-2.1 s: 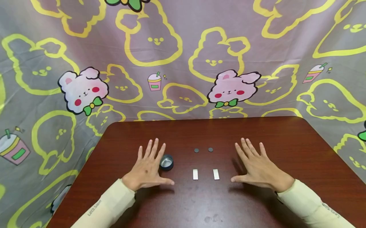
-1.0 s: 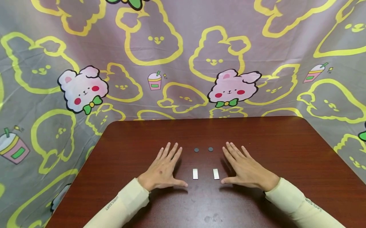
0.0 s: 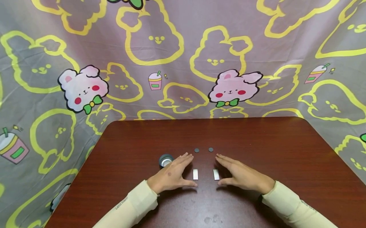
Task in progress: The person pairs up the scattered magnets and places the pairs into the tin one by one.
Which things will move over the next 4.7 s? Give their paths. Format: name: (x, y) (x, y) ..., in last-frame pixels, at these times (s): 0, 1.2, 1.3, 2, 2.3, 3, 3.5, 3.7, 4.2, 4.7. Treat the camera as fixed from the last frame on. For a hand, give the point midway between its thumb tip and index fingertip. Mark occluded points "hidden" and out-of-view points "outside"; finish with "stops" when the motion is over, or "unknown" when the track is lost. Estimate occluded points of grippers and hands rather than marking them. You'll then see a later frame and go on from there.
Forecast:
silver rectangular magnet: (196, 174) (196, 174) (196, 174) (196, 173) (197, 173) (199, 172) (201, 171) stops
silver rectangular magnet: (216, 174) (216, 174) (216, 174) (216, 174) (215, 173) (212, 172) (209, 171) stops
left hand: (195, 171) (197, 174) (197, 174) (198, 174) (198, 174) (201, 173) (202, 172) (203, 171) (200, 170) (186, 161)
right hand: (217, 170) (216, 173) (215, 174) (214, 174) (214, 174) (210, 172) stops

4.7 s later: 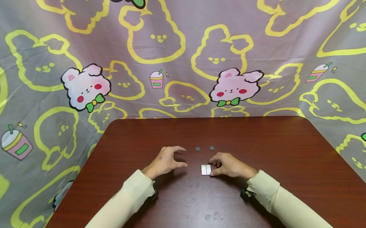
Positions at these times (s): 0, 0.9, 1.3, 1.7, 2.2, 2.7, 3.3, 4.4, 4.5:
silver rectangular magnet: (204, 170) (204, 169) (203, 169) (204, 170) (201, 169) (191, 160) (181, 156) (169, 156) (169, 156)
silver rectangular magnet: (208, 170) (208, 169) (208, 169) (209, 170) (206, 170) (195, 162) (185, 158) (173, 158) (173, 158)
left hand: (187, 159) (167, 157) (167, 159) (169, 160) stops
right hand: (210, 170) (207, 170) (206, 170) (208, 172) (204, 166) (195, 159) (185, 155) (174, 154) (173, 154)

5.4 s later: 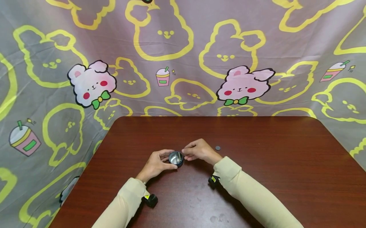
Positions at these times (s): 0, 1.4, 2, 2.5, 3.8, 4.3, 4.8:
left hand: (175, 159) (176, 159) (185, 149) (199, 147) (206, 149) stops
right hand: (182, 152) (180, 156) (194, 150) (205, 146) (220, 146) (217, 149) (213, 150)

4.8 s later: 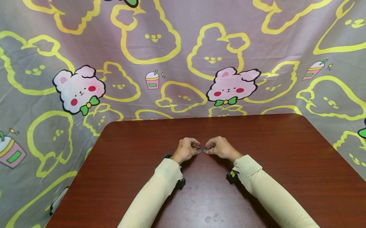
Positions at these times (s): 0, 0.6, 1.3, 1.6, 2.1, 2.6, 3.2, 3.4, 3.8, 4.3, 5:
dark gray disc magnet: (205, 151) (204, 151) (204, 151) (203, 151) (204, 151) (204, 150) (203, 150) (203, 149) (203, 149) (202, 148) (195, 149)
left hand: (200, 150) (196, 147) (182, 146) (177, 149) (171, 156) (168, 161) stops
right hand: (206, 151) (206, 151) (204, 151) (204, 151) (204, 152) (204, 152) (203, 150) (203, 150) (203, 150) (203, 150) (195, 150)

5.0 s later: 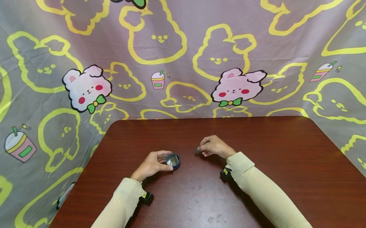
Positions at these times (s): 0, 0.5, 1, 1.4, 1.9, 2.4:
dark gray disc magnet: (197, 151) (190, 153) (182, 156) (178, 157) (176, 157) (174, 158)
dark gray disc magnet: (199, 149) (192, 151) (184, 153) (180, 155) (179, 155) (175, 156)
right hand: (199, 150) (192, 151) (184, 154) (180, 156) (179, 156) (174, 157)

